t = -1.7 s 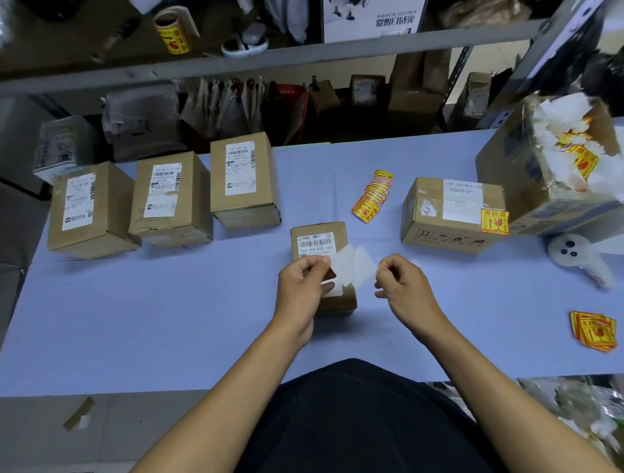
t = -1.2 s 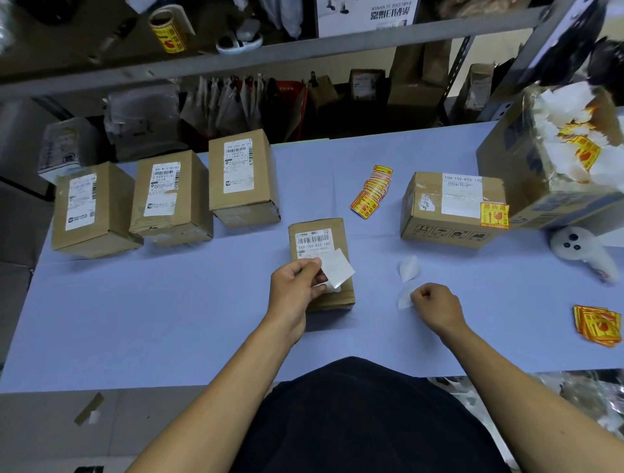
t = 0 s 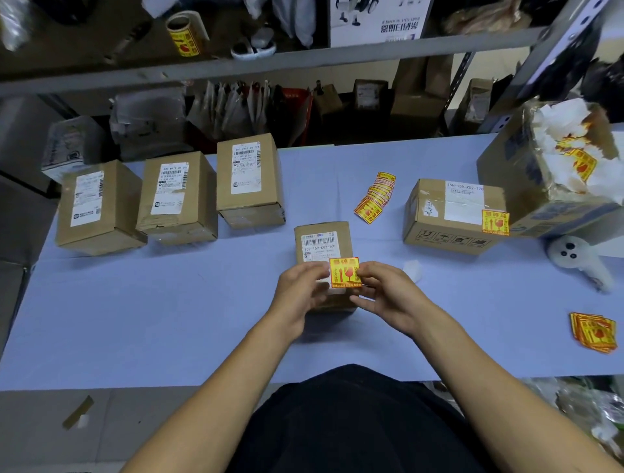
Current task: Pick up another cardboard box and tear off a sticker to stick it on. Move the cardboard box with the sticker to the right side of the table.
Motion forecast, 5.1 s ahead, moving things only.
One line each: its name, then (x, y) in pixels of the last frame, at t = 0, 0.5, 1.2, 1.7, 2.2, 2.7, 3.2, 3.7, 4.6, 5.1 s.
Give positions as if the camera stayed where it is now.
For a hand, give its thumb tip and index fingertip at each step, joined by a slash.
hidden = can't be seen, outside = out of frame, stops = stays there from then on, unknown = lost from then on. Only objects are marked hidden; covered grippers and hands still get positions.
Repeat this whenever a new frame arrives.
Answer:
small cardboard box with shipping label: (326, 261) (326, 261) (326, 261) (325, 263) (325, 264) (326, 248) (324, 181) (323, 171) stops
large cardboard box with shipping label: (250, 177) (250, 177) (250, 177) (250, 177) (250, 177) (250, 177) (250, 177) (250, 177) (248, 178) (252, 191)
yellow and red fragile sticker: (344, 272) (346, 288) (348, 292) (347, 292) (347, 292) (346, 277) (340, 202) (340, 190) stops
left hand: (324, 264)/(330, 262) (336, 281)/(337, 285) (335, 281)/(330, 289) (322, 287)/(312, 257) (319, 250)/(308, 242) (321, 235)/(312, 226) (319, 169)/(313, 166) (316, 159)/(310, 157) (249, 187)/(230, 164) (239, 178)/(234, 180)
right hand: (356, 272)/(352, 271) (356, 283)/(358, 288) (355, 288)/(360, 294) (338, 275)/(342, 269) (335, 251)/(341, 245) (334, 235)/(335, 232) (329, 166)/(330, 172) (328, 159)/(333, 168) (253, 180)/(268, 156) (254, 172)/(279, 172)

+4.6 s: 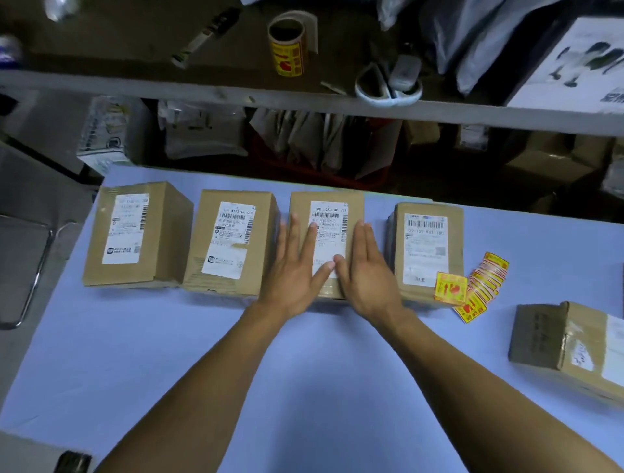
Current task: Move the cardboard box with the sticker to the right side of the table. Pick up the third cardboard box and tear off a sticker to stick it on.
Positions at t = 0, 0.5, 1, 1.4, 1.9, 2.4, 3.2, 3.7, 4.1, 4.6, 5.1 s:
large cardboard box with shipping label: (327, 242) (325, 255) (329, 306) (376, 420) (421, 407) stops
yellow and red fragile sticker: hidden hidden hidden (473, 314) (473, 314) (473, 314) (470, 307) (468, 304) (478, 322) (498, 415) (476, 440)
left hand: (330, 262)/(308, 222) (318, 246)/(306, 236) (320, 300)/(311, 284) (372, 423)/(357, 391) (423, 409)/(401, 378) (448, 404)/(434, 344) (448, 402)/(431, 339) (447, 402)/(430, 340) (448, 401)/(433, 341) (498, 388)/(500, 389) (473, 438)/(469, 430)
right hand: (338, 255)/(361, 222) (340, 244)/(364, 235) (350, 301)/(365, 273) (403, 423)/(414, 381) (455, 412)/(455, 377) (483, 344)/(486, 328) (471, 311)/(489, 315) (482, 318)/(474, 314) (488, 332)/(489, 335) (512, 393)/(507, 390) (494, 449)/(495, 454)

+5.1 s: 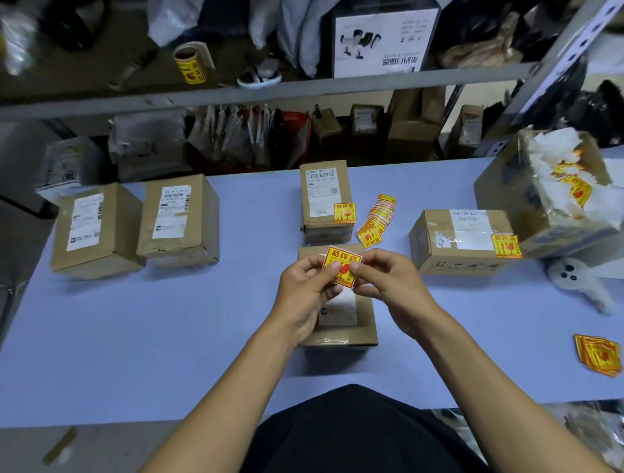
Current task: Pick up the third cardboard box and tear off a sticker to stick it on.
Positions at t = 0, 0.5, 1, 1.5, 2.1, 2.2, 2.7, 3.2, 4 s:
yellow and red fragile sticker: (341, 267) (333, 309) (337, 312) (352, 302) (355, 306) (356, 301) (345, 296) (335, 297) (358, 306)
white sticker backing paper: hidden hidden hidden hidden (362, 306) (370, 301) (414, 322) stops
left hand: (338, 265)/(337, 263) (338, 299)/(343, 294) (347, 302)/(351, 298) (347, 300)/(351, 297) (348, 298)/(357, 304) (337, 297)/(347, 301) (322, 290)/(331, 292) (324, 295)/(332, 296) (349, 302)/(347, 305)
right hand: (350, 267)/(351, 269) (355, 294)/(355, 303) (354, 301)/(350, 314) (356, 299)/(356, 313) (365, 302)/(369, 313) (384, 302)/(385, 312) (433, 328)/(428, 334) (348, 308)/(352, 304) (363, 309)/(361, 309)

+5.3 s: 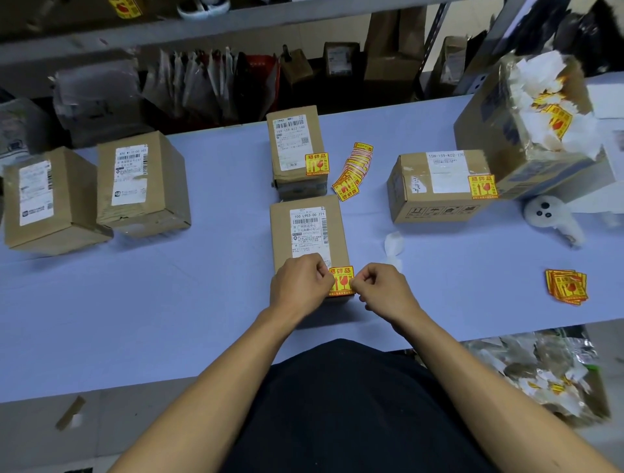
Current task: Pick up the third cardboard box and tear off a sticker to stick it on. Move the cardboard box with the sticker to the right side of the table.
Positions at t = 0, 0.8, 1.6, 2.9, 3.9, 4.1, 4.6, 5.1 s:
large cardboard box with shipping label: (311, 247) (311, 247) (312, 250) (231, 162) (220, 154) stops
yellow and red fragile sticker: (340, 281) (340, 281) (342, 283) (252, 180) (245, 175) stops
left hand: (324, 273)/(323, 279) (308, 271)/(296, 241) (294, 231)/(289, 233) (201, 137)/(208, 151) (142, 180)/(128, 161) (121, 193)/(108, 173) (124, 190)/(111, 164) (111, 173)/(102, 173)
right hand: (355, 282)/(354, 288) (331, 254)/(339, 251) (321, 226)/(336, 229) (225, 130)/(242, 150) (196, 166)/(199, 141) (171, 178)/(174, 153) (130, 185)/(143, 157) (131, 171)/(174, 159)

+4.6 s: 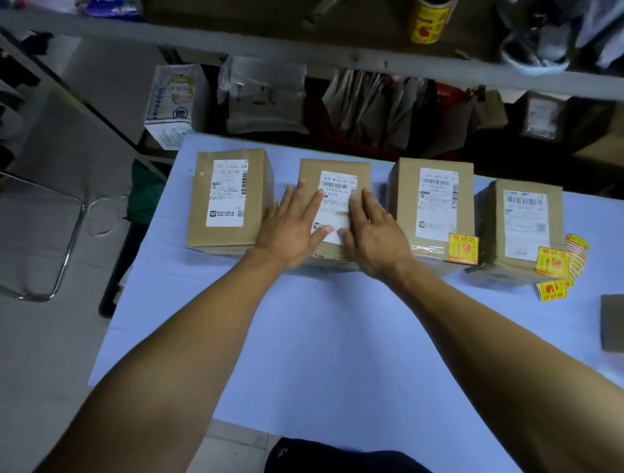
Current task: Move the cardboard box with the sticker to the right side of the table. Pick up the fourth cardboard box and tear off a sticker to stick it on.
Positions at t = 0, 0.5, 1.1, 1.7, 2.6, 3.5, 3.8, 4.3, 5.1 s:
cardboard box with torn edge: (332, 210) (333, 222) (332, 223) (454, 290) (528, 368) stops
yellow and red fragile sticker: hidden hidden hidden (554, 289) (554, 289) (552, 286) (559, 289) (608, 312) outside
left hand: (328, 225)/(317, 189) (321, 203)/(294, 190) (316, 206)/(316, 202) (449, 282)/(435, 259) (537, 359)/(507, 337) (573, 359)/(552, 311) (576, 360)/(553, 311) (581, 345)/(566, 315) outside
right hand: (343, 226)/(358, 195) (346, 209)/(378, 200) (348, 208)/(357, 203) (498, 289)/(483, 265) (573, 367)/(554, 350) (550, 292)/(569, 290) (559, 295)/(570, 302) (619, 315)/(622, 315) outside

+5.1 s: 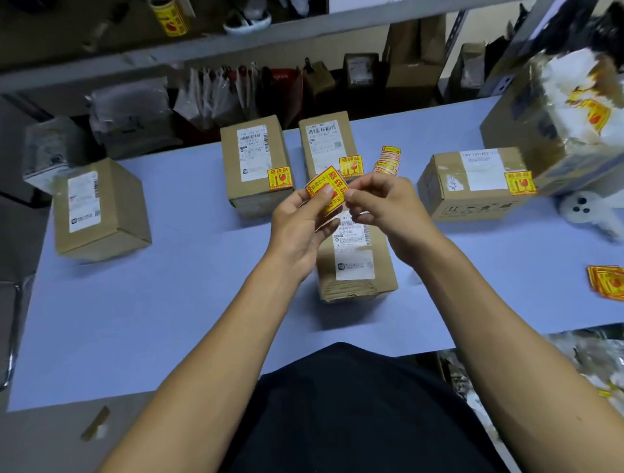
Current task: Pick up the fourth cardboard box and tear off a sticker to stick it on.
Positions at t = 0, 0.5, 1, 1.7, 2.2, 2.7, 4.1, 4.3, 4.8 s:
yellow and red fragile sticker: (328, 190) (320, 178) (323, 180) (344, 190) (347, 208) (339, 228) (360, 240) (374, 246) (382, 275)
white sticker backing paper: hidden hidden hidden hidden (352, 208) (408, 261) hidden hidden hidden
left hand: (331, 191)/(328, 189) (328, 183)/(331, 177) (334, 188)/(335, 181) (346, 199)/(338, 181) (341, 206)/(347, 209) (322, 228)/(327, 229) (350, 241)/(353, 243) (363, 244)/(367, 249) (367, 266)/(369, 271)
right hand: (347, 195)/(346, 195) (342, 184)/(335, 185) (345, 187)/(340, 190) (352, 190)/(350, 201) (356, 197)/(355, 209) (414, 251)/(411, 255) (376, 242)/(369, 241) (384, 242)/(383, 242) (392, 273)/(393, 280)

